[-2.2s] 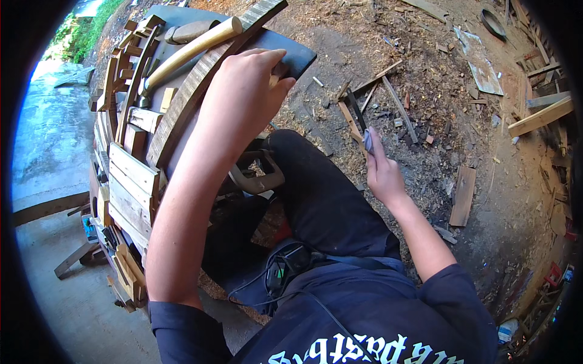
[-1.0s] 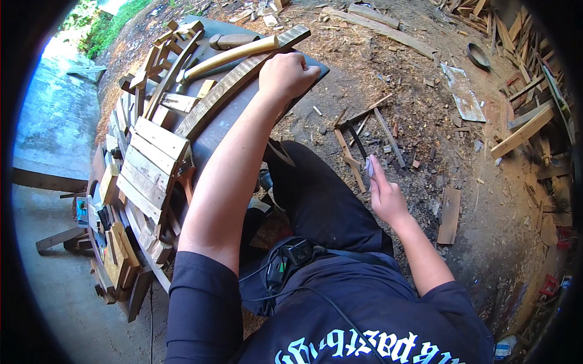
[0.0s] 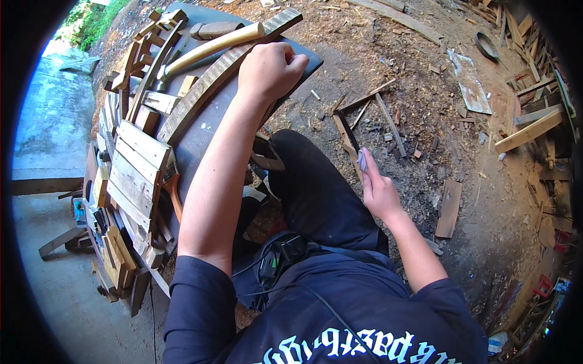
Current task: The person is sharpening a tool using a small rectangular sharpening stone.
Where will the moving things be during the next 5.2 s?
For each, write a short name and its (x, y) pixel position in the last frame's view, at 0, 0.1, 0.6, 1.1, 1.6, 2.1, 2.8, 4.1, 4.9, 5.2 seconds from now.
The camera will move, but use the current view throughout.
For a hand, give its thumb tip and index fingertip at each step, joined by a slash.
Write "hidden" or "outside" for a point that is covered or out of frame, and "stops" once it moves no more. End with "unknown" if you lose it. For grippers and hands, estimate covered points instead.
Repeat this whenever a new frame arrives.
hacksaw blade with cloth-wrapped handle: (357, 149) (357, 146) (354, 145) (355, 143) (351, 145) (332, 140) (343, 142) (354, 146) (350, 132) (293, 126)
small rectangular block: hidden hidden hidden hidden (275, 69) (281, 66) hidden hidden (292, 67) (242, 103)
left hand: (301, 59)/(290, 62) (298, 59)/(288, 62) (296, 60)/(278, 67) (297, 62)/(281, 68) (296, 67)/(278, 56) (304, 70)/(286, 64) (316, 60)/(283, 69) (321, 59)/(303, 70) (293, 74)/(286, 78) (260, 109)/(245, 94)
right hand: (364, 177)/(367, 148) (365, 174)/(368, 146) (362, 173)/(363, 146) (362, 172)/(364, 145) (361, 171)/(360, 145) (345, 165)/(342, 138) (354, 168)/(351, 140) (364, 168)/(359, 143) (355, 169)/(356, 136) (328, 174)/(309, 127)

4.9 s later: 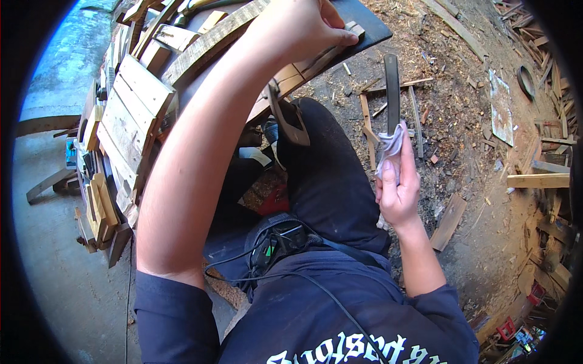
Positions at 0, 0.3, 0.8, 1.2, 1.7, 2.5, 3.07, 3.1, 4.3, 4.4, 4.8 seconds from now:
hacksaw blade with cloth-wrapped handle: (394, 123) (342, 98) (332, 95) (314, 63) (330, 79) (337, 92) (346, 102) (349, 102) (337, 75) (356, 103) (381, 119)
small rectangular block: (353, 30) (280, 53) hidden hidden hidden hidden hidden hidden hidden hidden hidden
left hand: (352, 38)/(342, 40) (302, 65)/(286, 45) (296, 86)/(279, 65) (297, 87)/(282, 68) (301, 89)/(286, 72) (295, 87)/(281, 70) (300, 92)/(285, 76) (301, 90)/(286, 75) (302, 95)/(291, 79) (308, 92)/(294, 81) (319, 90)/(305, 78)
right hand: (388, 164)/(398, 128) (367, 166)/(365, 106) (363, 157)/(345, 104) (359, 138)/(334, 79) (360, 150)/(341, 87) (358, 140)/(372, 127) (345, 123)/(360, 120) (349, 127)/(365, 125) (354, 125)/(364, 116) (366, 140)/(375, 129) (377, 144)/(375, 128)

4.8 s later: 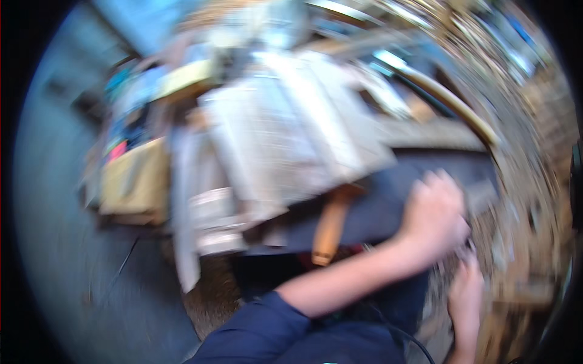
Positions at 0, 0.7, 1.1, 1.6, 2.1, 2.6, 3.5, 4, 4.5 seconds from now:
hacksaw blade with cloth-wrapped handle: (468, 246) (470, 226) (467, 203) (467, 211) (469, 212) (465, 192) (468, 211) (469, 215) (463, 188)
right hand: (462, 261)/(460, 249) (465, 241)/(463, 227) (466, 233)/(465, 222) (464, 239)/(465, 224) (464, 236)/(463, 225) (462, 225)/(462, 220) (461, 241)/(462, 229) (464, 237)/(464, 227) (459, 223)/(459, 215)

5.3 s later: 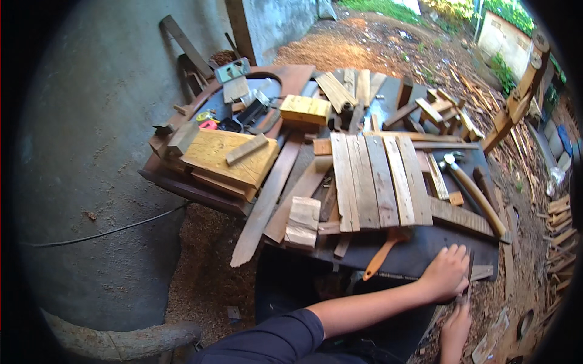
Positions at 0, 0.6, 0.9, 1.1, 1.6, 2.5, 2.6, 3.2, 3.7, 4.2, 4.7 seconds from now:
hacksaw blade with cloth-wrapped handle: (469, 287) (468, 282) (461, 273) (457, 291) (436, 340) (421, 313) (422, 313) (423, 317) stops
left hand: (462, 280)/(459, 267) (462, 282)/(459, 270) (454, 273)/(454, 262) (454, 274)/(455, 263) (465, 263)/(460, 255) (483, 267)/(482, 261) (483, 268)/(482, 262) (483, 273)/(482, 269) (483, 273)/(478, 266) (480, 274)/(472, 268) (480, 276)/(483, 265)
right hand: (457, 307)/(460, 298) (459, 306)/(460, 304) (452, 300)/(454, 300) (449, 308)/(450, 310) (424, 353)/(428, 355) (418, 323)/(419, 323) stops

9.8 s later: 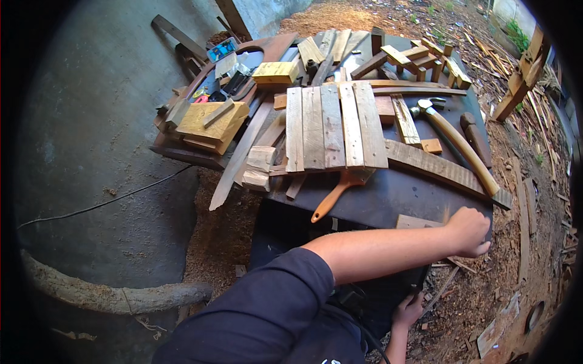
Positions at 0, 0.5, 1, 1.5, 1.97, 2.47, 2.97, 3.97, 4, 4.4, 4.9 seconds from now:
hacksaw blade with cloth-wrapped handle: (416, 287) (421, 301) (435, 256) (442, 266) (446, 257) (451, 247) (451, 265) (456, 250) (450, 264) (443, 278) (446, 263)
small rectangular block: hidden (476, 232) (417, 212) hidden hidden hidden hidden hidden hidden hidden hidden
left hand: (484, 245)/(473, 234) (468, 233)/(470, 228) (424, 220)/(427, 211) (412, 242)/(431, 222) (410, 242)/(429, 221) (414, 243)/(431, 222) (414, 244)/(430, 225) (412, 242)/(428, 228) (411, 243)/(427, 228) (416, 244)/(430, 225) unknown
right hand: (413, 292)/(414, 289) (407, 313)/(411, 310) (422, 285)/(427, 288) (433, 284)/(439, 287) (432, 284)/(439, 280) (435, 275)/(444, 271) (436, 282)/(444, 276) (437, 280)/(440, 274) (433, 284)/(436, 278) stops

